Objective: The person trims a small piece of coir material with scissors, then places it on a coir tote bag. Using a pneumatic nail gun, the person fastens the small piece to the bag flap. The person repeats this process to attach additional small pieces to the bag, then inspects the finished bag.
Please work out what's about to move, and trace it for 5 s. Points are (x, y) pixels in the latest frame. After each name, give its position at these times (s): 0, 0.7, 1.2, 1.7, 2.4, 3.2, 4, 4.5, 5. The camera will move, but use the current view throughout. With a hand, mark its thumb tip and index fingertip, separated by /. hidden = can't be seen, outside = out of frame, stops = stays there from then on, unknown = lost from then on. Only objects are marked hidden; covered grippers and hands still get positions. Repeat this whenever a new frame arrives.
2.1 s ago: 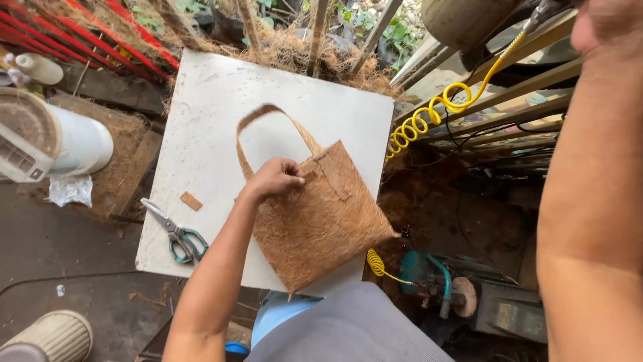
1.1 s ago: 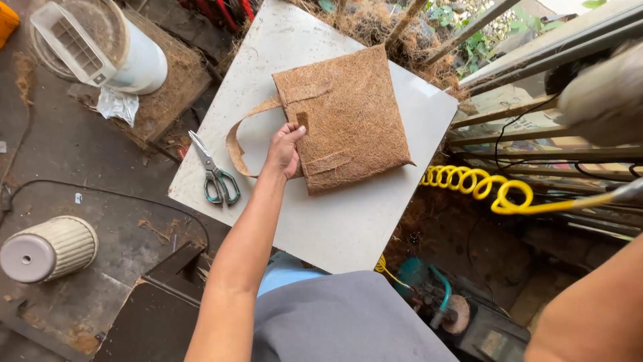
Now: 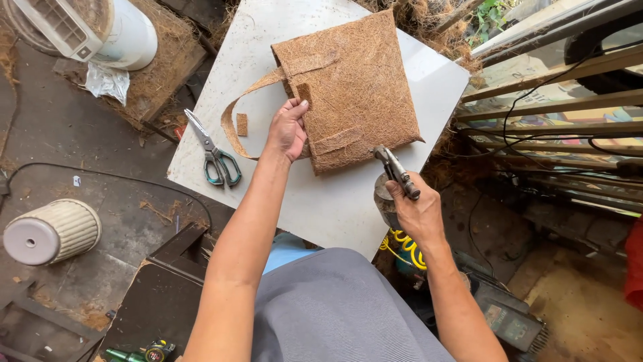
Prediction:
brown coir tote bag: (348, 93) (352, 86) (365, 94) (358, 118) stops
metal pneumatic spray gun with canister: (394, 189) (407, 146) (416, 140) (427, 152) (552, 146) hidden hidden hidden hidden
small coir piece: (304, 95) (329, 112) (345, 127) (331, 114) (312, 148) (367, 131) (357, 142) (211, 182) (161, 200)
left hand: (305, 103)/(300, 101) (329, 120)/(326, 117) (340, 135)/(338, 132) (324, 125)/(322, 124) (308, 154)/(306, 147) (366, 140)/(361, 128) (358, 148)/(354, 148) (213, 190)/(207, 185) (154, 202)/(157, 203)
right hand: (385, 183)/(392, 184) (403, 144)/(411, 160) (404, 133)/(422, 150) (427, 141)/(433, 164) (593, 139)/(587, 131) unknown

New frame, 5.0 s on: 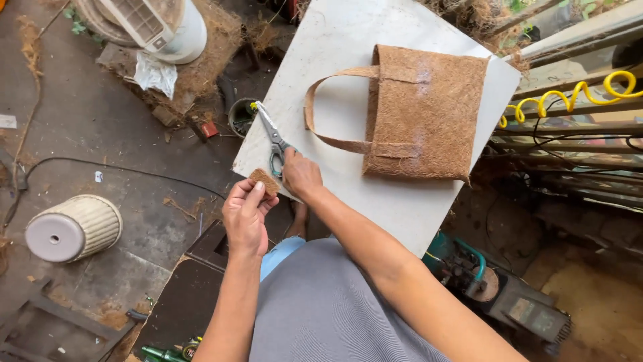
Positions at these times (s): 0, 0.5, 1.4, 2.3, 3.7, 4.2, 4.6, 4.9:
teal-handled scissors: (277, 141) (326, 186) (464, 160) (457, 162) (416, 203) (404, 209) (401, 215) (406, 222)
small coir piece: (264, 181) (266, 178) (348, 219) (369, 217) (403, 160) (385, 160) (408, 172) (417, 169)
left hand: (259, 183)/(260, 184) (264, 179)/(263, 180) (348, 220)/(346, 222) (369, 219)/(367, 221) (401, 160)/(397, 160) (382, 161)/(379, 156) (405, 173)/(402, 167) (414, 170)/(412, 165)
right hand: (285, 167)/(292, 159) (341, 201)/(334, 195) (480, 165)/(479, 167) (468, 164)/(467, 167) (412, 217)/(414, 213) (408, 229)/(410, 222) (408, 230)/(411, 222) (425, 178)/(424, 175)

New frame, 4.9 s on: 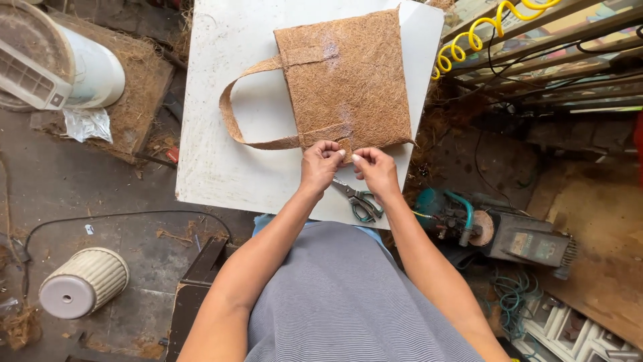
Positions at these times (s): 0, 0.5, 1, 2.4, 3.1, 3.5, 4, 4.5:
brown coir tote bag: (345, 84) (345, 84) (343, 85) (349, 112) (348, 113) (348, 109) (345, 119) (345, 119)
small coir piece: (346, 150) (349, 132) (345, 135) (367, 147) (367, 145) (366, 150) stops
small coir piece: hidden hidden hidden (257, 166) (257, 166) (257, 166) (248, 166) (225, 168)
left hand: (343, 152)/(340, 147) (301, 123)/(276, 108) (304, 121)/(300, 117) (332, 154)/(345, 151) (330, 155)/(343, 151) (323, 165)/(315, 159) (244, 172)/(239, 154) (223, 170)/(215, 163)
right hand: (354, 157)/(354, 153) (354, 131)/(354, 130) (351, 132)/(350, 131) (372, 146)/(372, 144) (372, 141)/(370, 143) (423, 153)/(425, 147) (379, 167)/(378, 159) (380, 209)/(378, 205)

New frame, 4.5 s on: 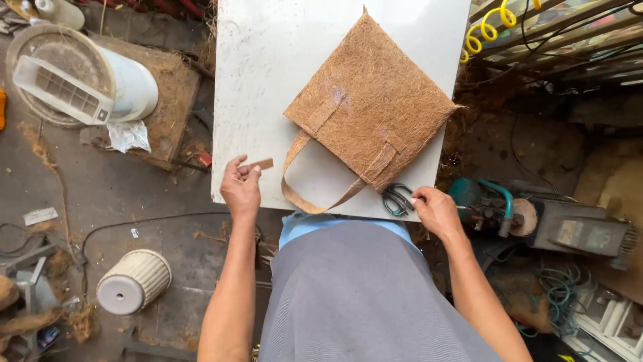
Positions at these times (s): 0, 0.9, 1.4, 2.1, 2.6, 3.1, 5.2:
metal pneumatic spray gun with canister: hidden outside outside (595, 6) (571, 24) (569, 18) hidden
small coir piece: (259, 166) (414, 55) (405, 22) outside outside outside (351, 92)
left hand: (257, 168)/(250, 161) (404, 63)/(399, 54) (408, 39)/(399, 35) outside outside outside (344, 93)/(331, 84)
right hand: (415, 200)/(412, 196) outside unknown

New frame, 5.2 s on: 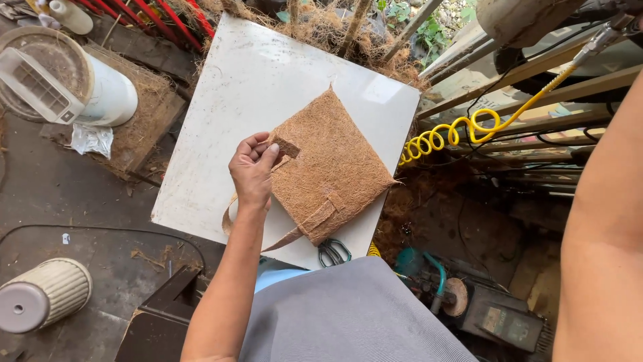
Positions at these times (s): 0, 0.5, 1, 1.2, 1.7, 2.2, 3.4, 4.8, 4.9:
brown coir tote bag: (328, 166) (328, 166) (328, 166) (328, 166) (328, 166) (319, 158) (324, 162) (293, 151) (289, 148)
small coir piece: (285, 148) (295, 160) (298, 176) (303, 181) (312, 159) (294, 143) (236, 151) stops
left hand: (276, 147)/(267, 138) (288, 156)/(286, 146) (292, 170)/(284, 160) (297, 180)/(288, 169) (264, 162)/(252, 157) (261, 164)/(256, 162) (265, 183)/(267, 179) (242, 204)/(238, 199) (240, 196)/(236, 191)

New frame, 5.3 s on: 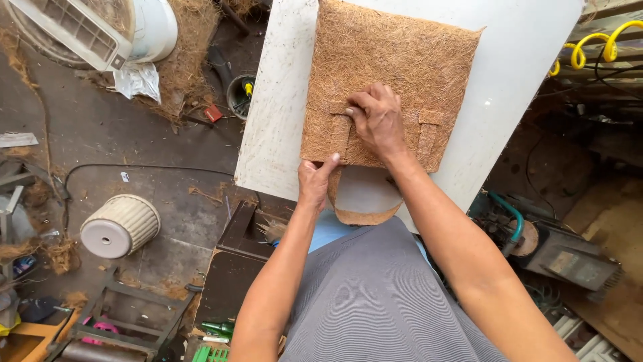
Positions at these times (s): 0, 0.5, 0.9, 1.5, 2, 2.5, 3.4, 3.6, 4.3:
left hand: (338, 163)/(326, 150) (340, 164)/(337, 156) (339, 169)/(339, 171) (339, 167)/(340, 168) (334, 164)/(331, 155) (340, 157)/(337, 149) (334, 168)/(331, 159) (334, 167)/(331, 159) (335, 156)/(329, 167)
right hand: (349, 104)/(350, 102) (349, 105)/(350, 101) (349, 106)/(350, 102) (345, 106)/(347, 102) (343, 103)/(341, 101) (343, 103)/(344, 104) (483, 106)/(491, 96) (435, 119)/(444, 104) (435, 73)/(446, 56)

